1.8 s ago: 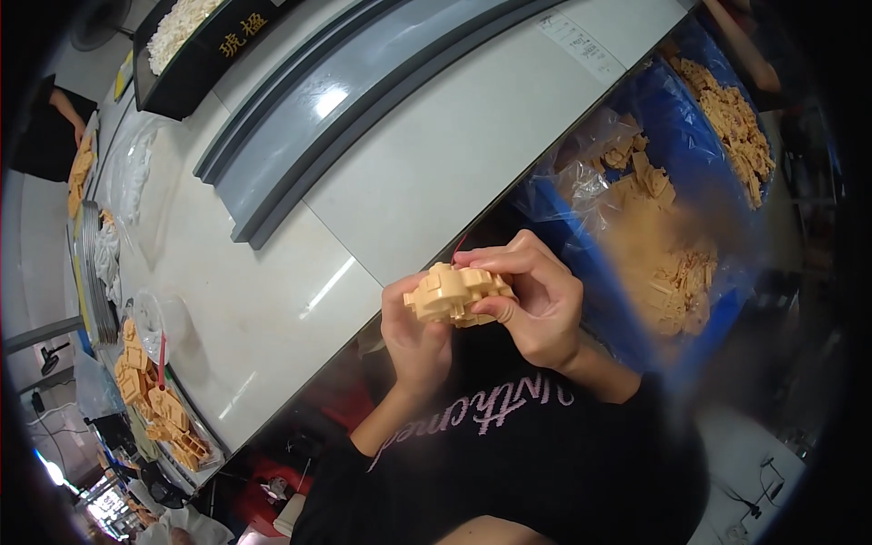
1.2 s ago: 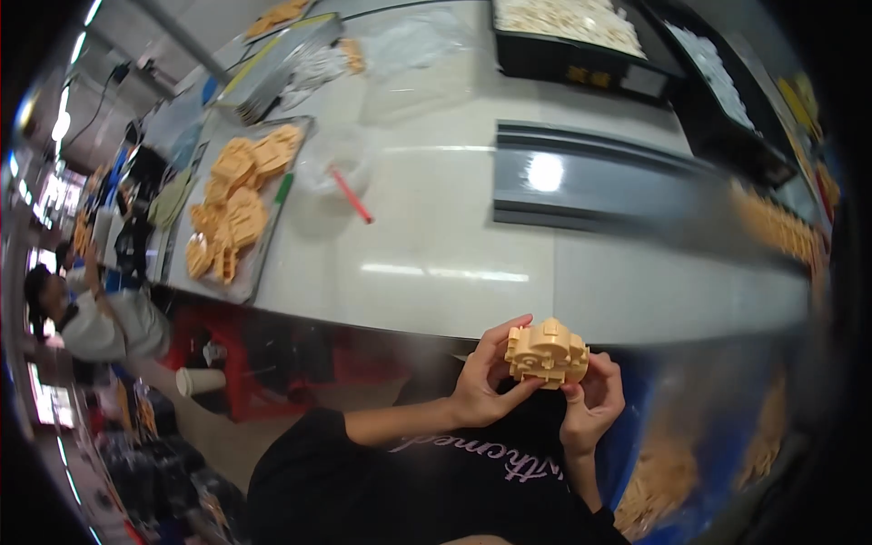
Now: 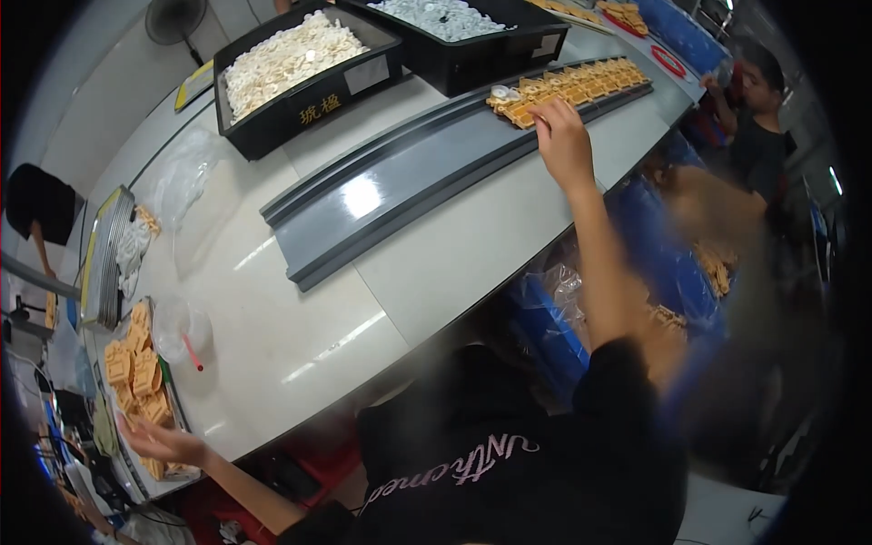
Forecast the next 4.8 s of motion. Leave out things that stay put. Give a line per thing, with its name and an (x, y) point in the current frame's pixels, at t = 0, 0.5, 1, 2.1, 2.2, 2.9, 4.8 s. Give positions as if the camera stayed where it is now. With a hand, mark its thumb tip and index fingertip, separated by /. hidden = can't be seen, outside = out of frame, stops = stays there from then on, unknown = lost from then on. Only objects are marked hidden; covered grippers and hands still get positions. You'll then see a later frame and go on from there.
tan gearbox housing with white gears: (515, 106) (483, 117) (462, 340) (507, 354) (501, 347) (494, 354) (220, 451)
tan plastic gearbox cover: hidden hidden hidden (567, 319) (533, 342) (500, 351) (216, 449)
left hand: (140, 422)/(120, 419) (384, 318)/(365, 276) (418, 323)/(444, 295) (479, 357)/(489, 322) (483, 354)/(490, 317) (483, 355)/(470, 318) (247, 446)/(194, 439)
right hand: (535, 120)/(531, 113) (503, 129)/(499, 127) (538, 320)/(534, 313) (595, 322)/(602, 285) (556, 348)/(563, 317) (529, 359)/(546, 343) (403, 387)/(389, 377)

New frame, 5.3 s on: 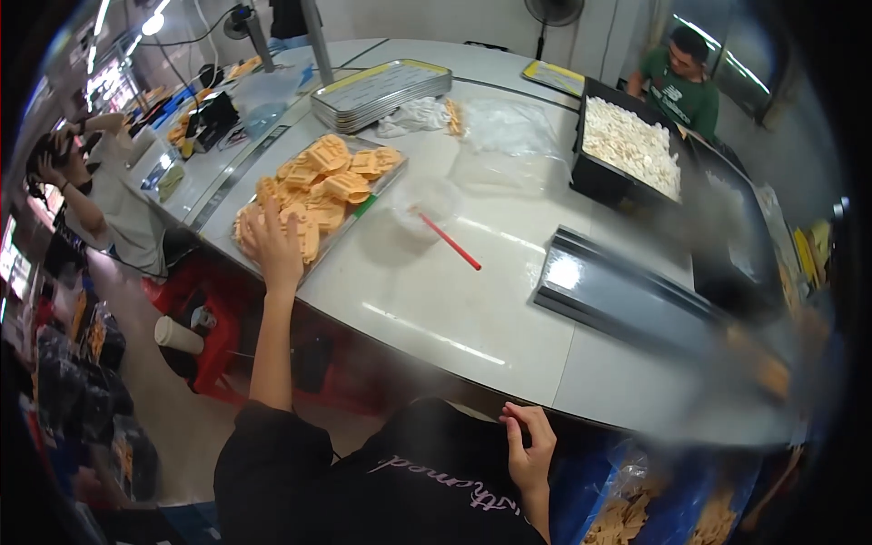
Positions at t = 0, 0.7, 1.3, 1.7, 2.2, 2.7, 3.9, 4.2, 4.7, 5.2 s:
metal tray of tan gearboxes: (319, 195) (319, 195) (288, 181) (286, 193) (251, 200) (266, 193) (271, 185) stops
metal tray with yellow-edged liner: (380, 86) (380, 86) (380, 86) (380, 86) (380, 86) (380, 86) (396, 79) (394, 90) (349, 236) (394, 214)
left hand: (294, 218)/(272, 202) (331, 219)/(354, 203) (248, 220)/(246, 213) (229, 230)/(229, 245) (300, 258)/(298, 246) (320, 205)/(328, 190) (360, 105)/(355, 99) (328, 122)/(322, 115) (320, 306)/(318, 298) (290, 285)/(275, 294)
right hand: (513, 419)/(511, 408) (537, 420)/(532, 412) (530, 425)/(520, 418) (366, 323)/(361, 302) (331, 223)/(335, 210) (459, 356)/(442, 339) (537, 365)/(537, 349) (540, 357)/(537, 350) (581, 374)/(590, 363) (755, 390)/(757, 385)

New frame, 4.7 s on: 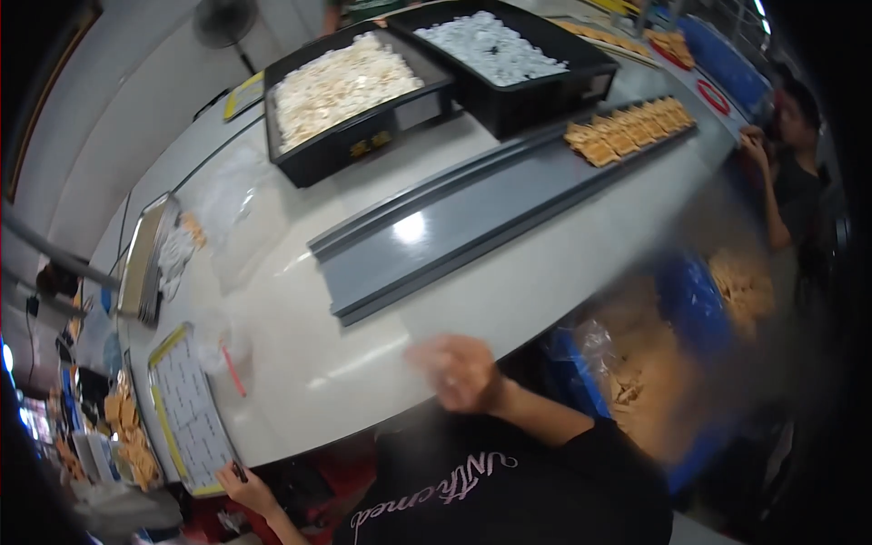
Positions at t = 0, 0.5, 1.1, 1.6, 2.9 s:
metal tray with yellow-edged liner: (188, 409) (185, 368) stops
row of tan gearbox housings: (631, 131) (631, 131) (626, 164) (621, 172) (602, 141)
left hand: (238, 466)/(230, 463) (215, 467)/(220, 479) (230, 417)/(232, 425) (237, 456)/(240, 458) (420, 527)/(407, 509)
right hand: (437, 350)/(422, 339) (691, 126)/(688, 119) (683, 113)/(682, 107) (675, 113)/(675, 106) (348, 140)/(334, 110)

